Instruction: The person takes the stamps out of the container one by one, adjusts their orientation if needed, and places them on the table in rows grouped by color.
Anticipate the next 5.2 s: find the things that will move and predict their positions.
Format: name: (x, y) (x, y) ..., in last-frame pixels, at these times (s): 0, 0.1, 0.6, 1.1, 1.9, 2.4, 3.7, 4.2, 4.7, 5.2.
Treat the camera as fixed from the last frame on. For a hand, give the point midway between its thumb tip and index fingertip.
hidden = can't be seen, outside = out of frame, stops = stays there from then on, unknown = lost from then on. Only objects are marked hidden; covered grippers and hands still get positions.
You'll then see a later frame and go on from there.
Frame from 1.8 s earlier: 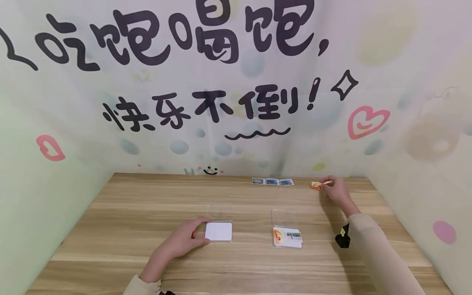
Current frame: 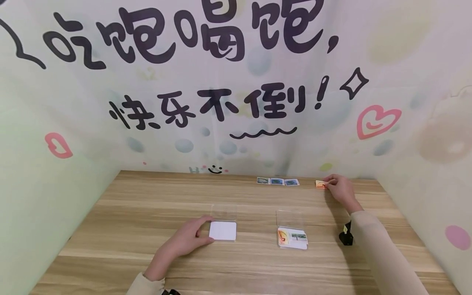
left hand: (214, 230) (214, 230) (215, 230) (215, 230) (215, 230) (215, 229) (214, 229) (217, 228) (223, 226) (232, 227)
right hand: (324, 183) (324, 183) (324, 183) (324, 183) (324, 183) (324, 182) (324, 188) (323, 190) (323, 193) (320, 197)

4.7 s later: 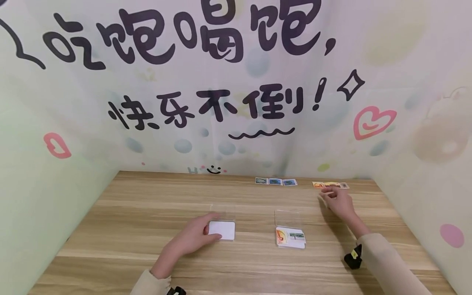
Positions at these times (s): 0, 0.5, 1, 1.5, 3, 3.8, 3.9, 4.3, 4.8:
left hand: (221, 226) (230, 226) (242, 229) (251, 232) (269, 236) (273, 236) stops
right hand: (321, 193) (318, 197) (316, 200) (314, 205) (309, 217) (305, 225) (304, 226) (303, 229) (303, 233)

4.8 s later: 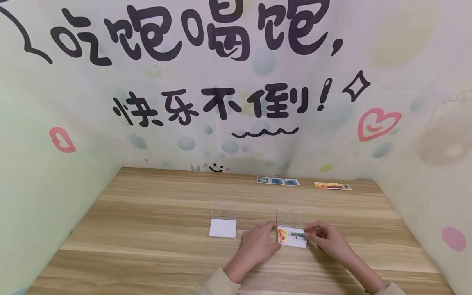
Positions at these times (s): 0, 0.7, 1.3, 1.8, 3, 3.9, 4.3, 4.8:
white stamp with green picture: (297, 235) (297, 236) (297, 236) (298, 235) (299, 234) (301, 226) (301, 223) (299, 220)
right hand: (304, 232) (303, 235) (302, 235) (304, 235) (307, 231) (308, 225) (309, 221) (306, 218)

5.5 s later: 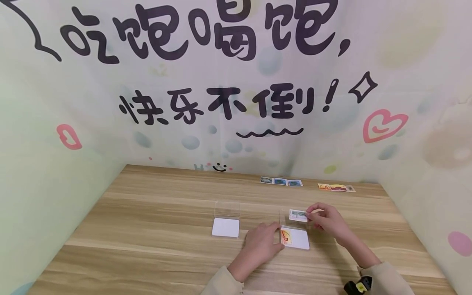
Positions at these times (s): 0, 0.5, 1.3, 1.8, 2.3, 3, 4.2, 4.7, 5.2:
white stamp with green picture: (299, 216) (297, 214) (297, 210) (297, 209) (296, 206) (293, 205) (291, 201) stops
right hand: (305, 215) (305, 213) (305, 209) (304, 207) (303, 205) (300, 203) (298, 199) stops

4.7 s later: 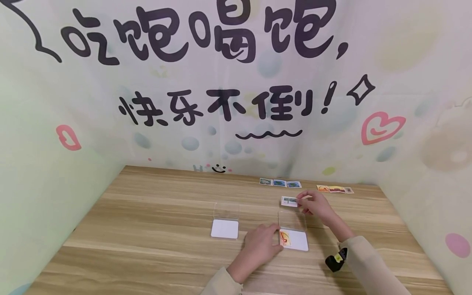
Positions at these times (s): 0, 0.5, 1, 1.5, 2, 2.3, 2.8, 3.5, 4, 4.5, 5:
white stamp with green picture: (289, 202) (288, 201) (287, 199) (286, 198) (284, 197) (283, 196) (282, 194) (281, 191) (279, 190) (277, 190) (275, 190)
right hand: (296, 200) (295, 199) (293, 198) (292, 197) (291, 195) (289, 194) (288, 192) (288, 190) (285, 189) (283, 188) (281, 188)

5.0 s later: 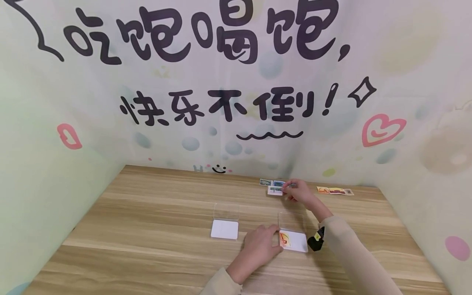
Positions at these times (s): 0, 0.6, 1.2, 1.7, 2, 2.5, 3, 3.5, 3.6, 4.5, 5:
white stamp with green picture: (275, 191) (273, 190) (270, 189) (270, 189) (269, 187) (267, 187) (265, 186) (265, 185) (265, 185) (262, 183) (260, 181)
right hand: (282, 189) (279, 188) (277, 188) (276, 187) (275, 187) (273, 186) (271, 185) (271, 184) (271, 184) (268, 182) (265, 181)

